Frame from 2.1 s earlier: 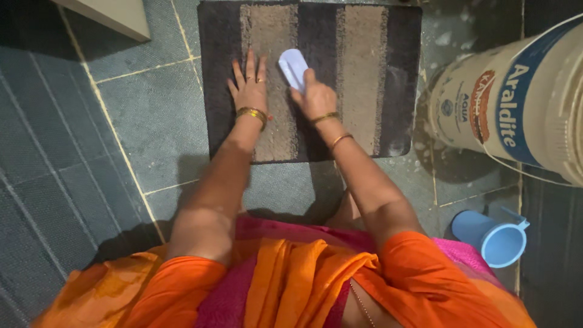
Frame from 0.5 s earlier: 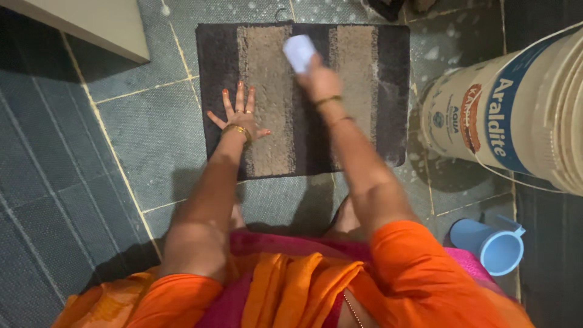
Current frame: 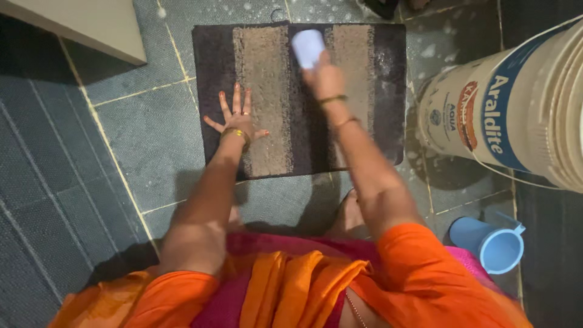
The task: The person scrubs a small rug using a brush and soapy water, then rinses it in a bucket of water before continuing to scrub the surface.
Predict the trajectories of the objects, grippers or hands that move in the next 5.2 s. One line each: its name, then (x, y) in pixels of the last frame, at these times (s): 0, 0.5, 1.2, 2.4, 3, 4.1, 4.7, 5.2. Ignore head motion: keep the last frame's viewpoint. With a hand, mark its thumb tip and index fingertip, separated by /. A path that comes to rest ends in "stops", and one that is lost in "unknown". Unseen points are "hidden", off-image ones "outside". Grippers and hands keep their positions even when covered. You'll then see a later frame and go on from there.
pale lavender scrub brush: (310, 50) (400, 40) (405, 73) (402, 143) (292, 120) (386, 103) (315, 105) (319, 102)
right hand: (307, 68)/(324, 56) (391, 57)/(408, 49) (389, 84)/(409, 84) (389, 147)/(406, 155) (288, 138)/(301, 130) (371, 111)/(392, 113) (309, 119)/(325, 116) (315, 117)/(331, 110)

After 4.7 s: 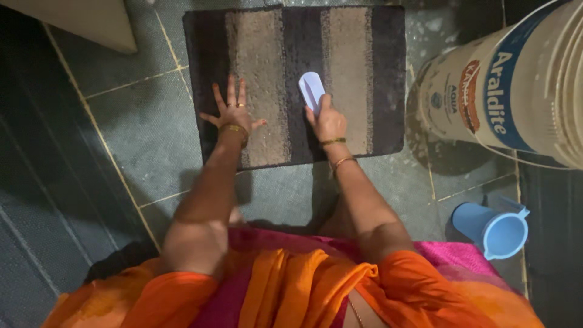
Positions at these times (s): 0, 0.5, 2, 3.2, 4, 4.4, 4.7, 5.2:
pale lavender scrub brush: (312, 92) (317, 89) (321, 86) (318, 96) (374, 113) (322, 98) (312, 74) (219, 68)
left hand: (266, 126)/(242, 82) (274, 123)/(248, 85) (275, 120)/(252, 76) (272, 130)/(248, 86) (258, 152)/(251, 91) (260, 148)/(250, 95) (274, 146)/(248, 96) (279, 140)/(256, 95)
right hand: (307, 108)/(323, 104) (313, 105)/(329, 97) (316, 102)/(332, 99) (313, 110)/(329, 105) (360, 119)/(379, 124) (321, 113)/(336, 108) (307, 90)/(326, 85) (235, 76)/(229, 63)

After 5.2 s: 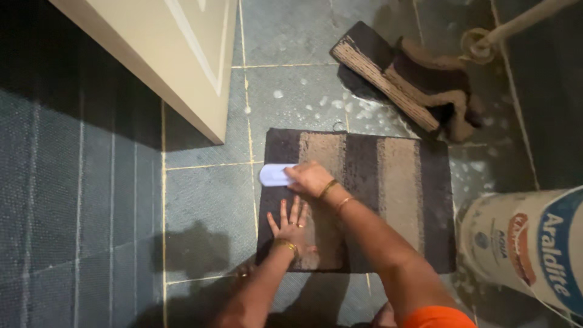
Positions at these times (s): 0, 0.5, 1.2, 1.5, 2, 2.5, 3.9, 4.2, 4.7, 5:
pale lavender scrub brush: (278, 175) (295, 134) (387, 153) (310, 172) (347, 199) (255, 202) (345, 215) (334, 216) (309, 204) (377, 201)
left hand: (316, 251)/(303, 203) (309, 250)/(304, 204) (316, 254)/(304, 203) (315, 254)/(304, 202) (283, 170)/(268, 139) (297, 203)/(294, 183) (275, 254)/(282, 194) (287, 262)/(280, 194) stops
right hand: (290, 184)/(288, 173) (294, 148)/(306, 139) (377, 163)/(394, 162) (310, 185)/(323, 178) (340, 212)/(357, 209) (266, 220)/(271, 214) (336, 228)/(354, 229) (330, 229)/(345, 228) (304, 221)/(319, 216) (368, 214)/(381, 213)

